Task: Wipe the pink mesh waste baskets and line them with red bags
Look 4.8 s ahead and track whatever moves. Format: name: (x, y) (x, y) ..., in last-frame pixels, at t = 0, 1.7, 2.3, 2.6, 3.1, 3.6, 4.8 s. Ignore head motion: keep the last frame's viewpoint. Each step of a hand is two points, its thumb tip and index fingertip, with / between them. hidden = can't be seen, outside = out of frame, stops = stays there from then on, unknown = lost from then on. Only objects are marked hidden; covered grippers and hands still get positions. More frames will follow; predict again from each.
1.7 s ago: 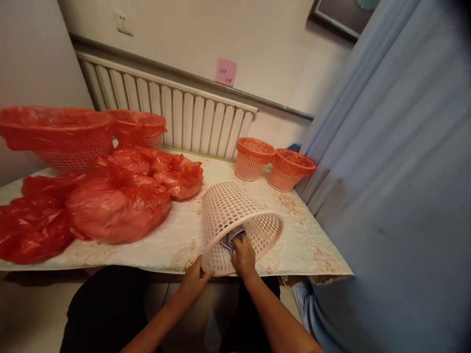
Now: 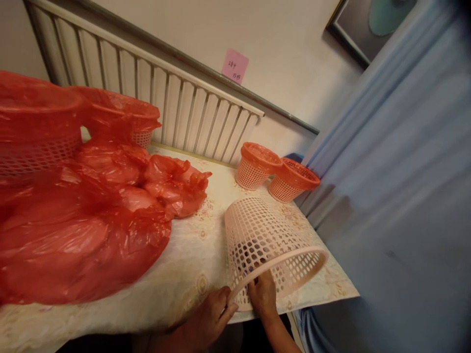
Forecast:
unlined pink mesh waste basket: (270, 249) (279, 245) (248, 225) (249, 224) (252, 225) (259, 227) (258, 231)
gray cleaning cloth with purple trim: (249, 258) (254, 257) (237, 250) (236, 255) (234, 255) (237, 259) (238, 253)
left hand: (236, 304)/(236, 306) (230, 306)/(229, 311) (218, 274)/(214, 279) (221, 278)/(224, 277) (217, 273)/(218, 276) (228, 277)/(230, 274) (216, 264)/(215, 268)
right hand: (255, 276)/(249, 262) (253, 274)/(249, 261) (238, 259)/(233, 246) (239, 255)/(237, 244) (234, 265)/(224, 252) (238, 255)/(235, 244) (245, 271)/(233, 256)

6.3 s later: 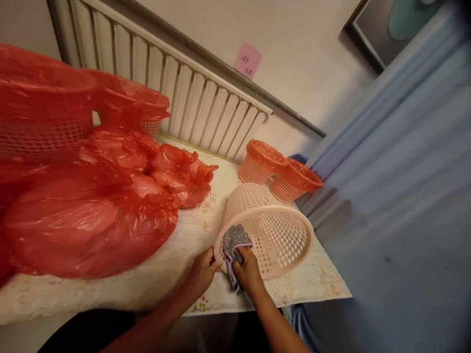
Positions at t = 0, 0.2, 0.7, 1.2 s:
gray cleaning cloth with purple trim: (235, 247) (248, 251) (228, 264) (250, 258)
right hand: (237, 263)/(230, 247) (252, 268)/(244, 253) (231, 252)/(229, 245) (252, 261)/(249, 249)

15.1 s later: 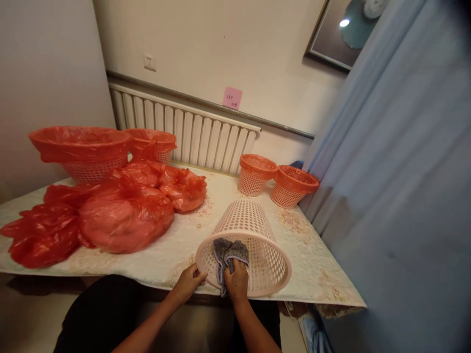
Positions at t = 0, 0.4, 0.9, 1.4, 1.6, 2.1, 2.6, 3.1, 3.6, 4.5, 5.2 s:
unlined pink mesh waste basket: (244, 247) (244, 247) (244, 248) (245, 248) (245, 247) (245, 248) (245, 247) (251, 246) (235, 240) (241, 245) (248, 246)
gray cleaning cloth with purple trim: (230, 257) (230, 257) (230, 257) (230, 257) (231, 257) (230, 257) (231, 257) (221, 264) (229, 256) (251, 276) (234, 231)
left hand: (209, 272)/(206, 273) (208, 273)/(207, 271) (208, 273)/(208, 271) (208, 273)/(207, 271) (208, 273)/(208, 271) (208, 273)/(208, 271) (208, 273)/(207, 271) (211, 273)/(212, 273) (201, 258)/(200, 261) (201, 265)/(201, 269) (215, 262)/(217, 265)
right hand: (232, 268)/(229, 260) (232, 269)/(230, 260) (231, 268)/(230, 261) (232, 268)/(230, 260) (232, 268)/(230, 260) (232, 269)/(230, 260) (231, 269)/(230, 260) (227, 250)/(227, 240) (235, 272)/(229, 262) (261, 279)/(258, 265) (246, 247)/(241, 234)

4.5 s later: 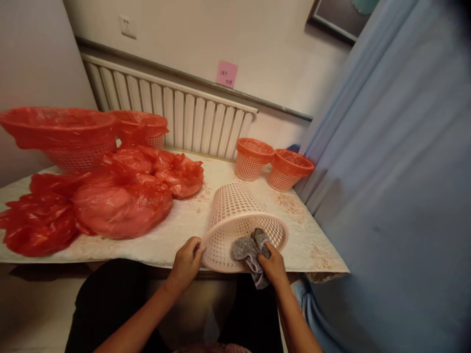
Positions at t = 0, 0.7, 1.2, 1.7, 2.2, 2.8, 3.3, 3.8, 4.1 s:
unlined pink mesh waste basket: (241, 227) (248, 226) (240, 228) (231, 227) (228, 227) (224, 223) (228, 230) (222, 227) (215, 227)
gray cleaning cloth with purple trim: (251, 253) (235, 213) (283, 225) (275, 242) (237, 211) (262, 247) (245, 217) (259, 236) (256, 253)
left hand: (203, 246)/(204, 249) (217, 243)/(219, 245) (210, 250)/(209, 256) (196, 255)/(195, 260) (203, 229)/(211, 217) (191, 231)/(194, 217) (200, 227)/(202, 213) (188, 226)/(194, 215) (178, 224)/(167, 214)
right hand: (260, 255)/(257, 243) (247, 227)/(242, 216) (284, 233)/(290, 223) (275, 241)/(282, 238) (246, 223)/(243, 211) (262, 245)/(267, 241) (257, 230)/(254, 219) (264, 245)/(267, 237) (255, 256)/(262, 249)

